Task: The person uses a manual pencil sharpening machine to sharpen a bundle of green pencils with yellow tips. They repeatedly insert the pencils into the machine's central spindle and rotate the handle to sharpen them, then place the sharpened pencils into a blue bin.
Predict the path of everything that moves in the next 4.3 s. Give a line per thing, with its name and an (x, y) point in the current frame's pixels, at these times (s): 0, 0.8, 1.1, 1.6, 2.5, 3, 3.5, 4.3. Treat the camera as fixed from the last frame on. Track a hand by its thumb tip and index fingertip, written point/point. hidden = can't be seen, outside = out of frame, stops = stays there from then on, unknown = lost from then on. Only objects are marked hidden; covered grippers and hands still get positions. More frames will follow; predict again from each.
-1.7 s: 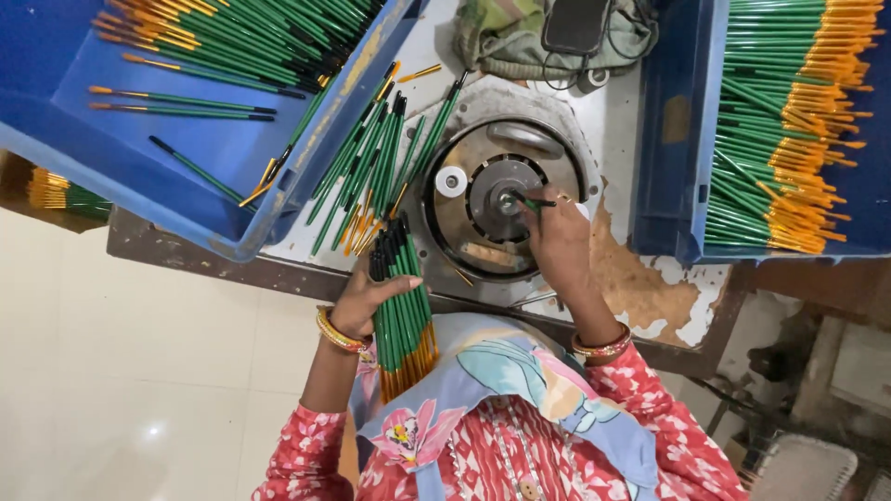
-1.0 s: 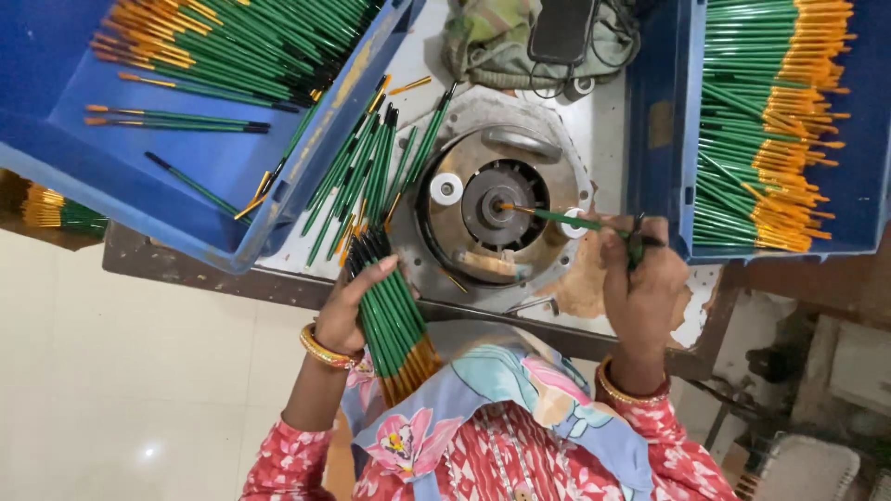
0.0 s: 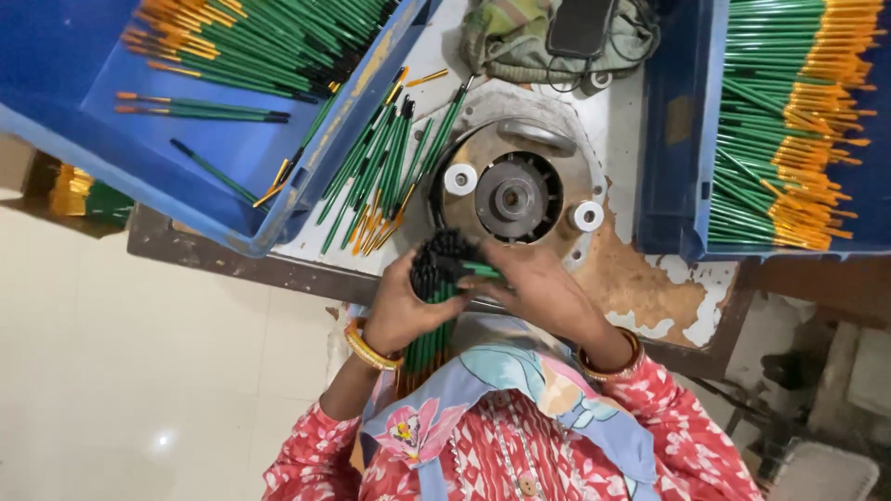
large bundle of green brushes with yellow tips: (434, 303) (396, 304) (399, 304) (414, 296) (402, 303) (400, 305) (396, 300) (402, 308)
small bunch of green brushes with yellow tips: (480, 270) (530, 204) (524, 206) (521, 253) (525, 211) (583, 242) (528, 206) (548, 253)
left hand: (464, 298)/(451, 248) (403, 276)/(392, 243) (408, 277)/(393, 238) (441, 284)/(420, 238) (415, 279)/(402, 250) (425, 278)/(404, 248) (401, 266)/(395, 256) (430, 288)/(409, 253)
right hand: (486, 273)/(487, 247) (535, 222)/(536, 196) (528, 215)/(532, 192) (526, 258)/(531, 241) (525, 222)/(532, 193) (548, 245)/(554, 227) (527, 221)/(530, 199) (531, 254)/(537, 237)

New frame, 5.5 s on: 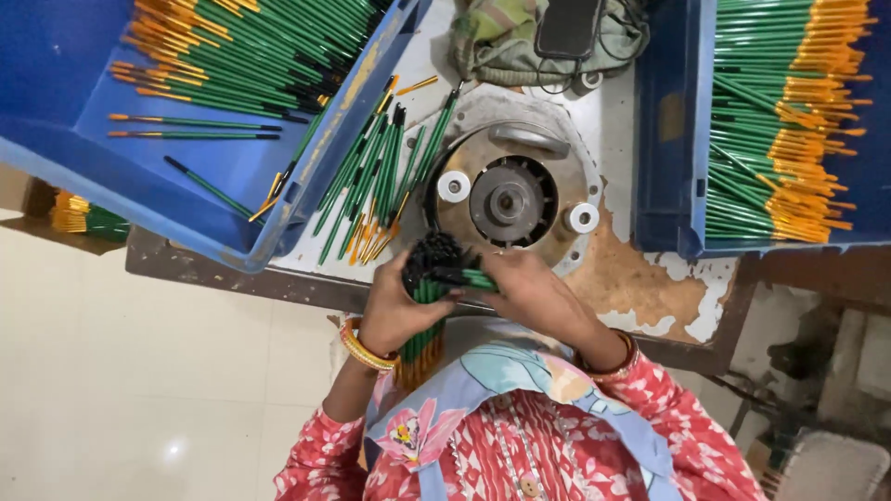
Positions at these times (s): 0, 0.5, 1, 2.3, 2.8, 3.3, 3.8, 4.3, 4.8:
large bundle of green brushes with yellow tips: (426, 303) (401, 297) (401, 293) (400, 292) (410, 293) (399, 290) (403, 286) (384, 274) (394, 265)
small bunch of green brushes with yellow tips: (475, 280) (524, 210) (520, 203) (522, 202) (562, 242) (531, 204) (545, 202) (636, 226) (523, 203)
left hand: (455, 294)/(444, 253) (408, 266)/(402, 248) (415, 273)/(400, 246) (412, 269)/(402, 250) (438, 275)/(419, 248) (409, 268)/(400, 253) (417, 270)/(405, 242) (407, 251)/(380, 224) (415, 243)/(380, 211)
right hand: (487, 283)/(488, 256) (532, 224)/(535, 192) (518, 217)/(525, 190) (521, 214)/(526, 188) (539, 241)/(546, 224) (534, 223)/(541, 185) (526, 212)/(539, 193) (587, 205)/(607, 201) (523, 219)/(532, 187)

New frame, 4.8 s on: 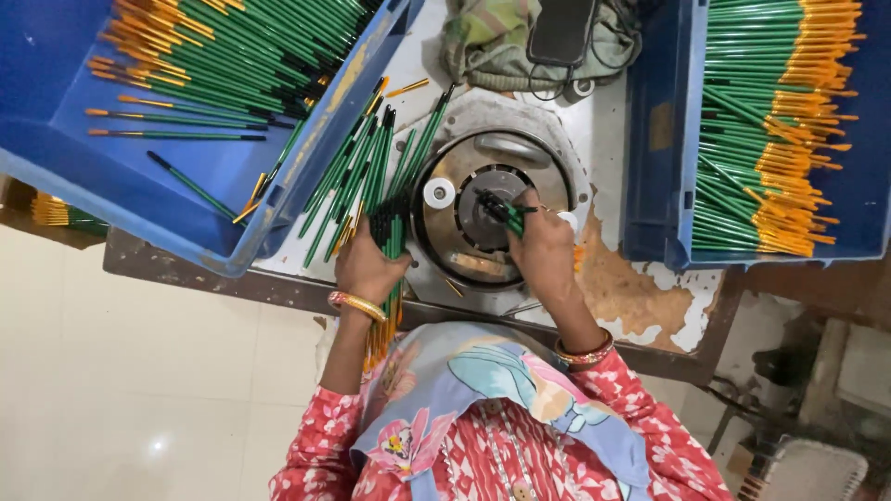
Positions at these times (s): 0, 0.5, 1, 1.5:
large bundle of green brushes with yellow tips: (386, 278) (378, 305) (389, 306) (424, 317)
small bunch of green brushes with yellow tips: (512, 216) (611, 223) (760, 179) hidden
left hand: (407, 256)/(373, 224) (387, 281)/(384, 268) (402, 279)/(390, 261) (453, 312)/(436, 270)
right hand: (513, 232)/(521, 200) (607, 231)/(636, 194) (751, 181)/(729, 146) (518, 269)/(519, 243)

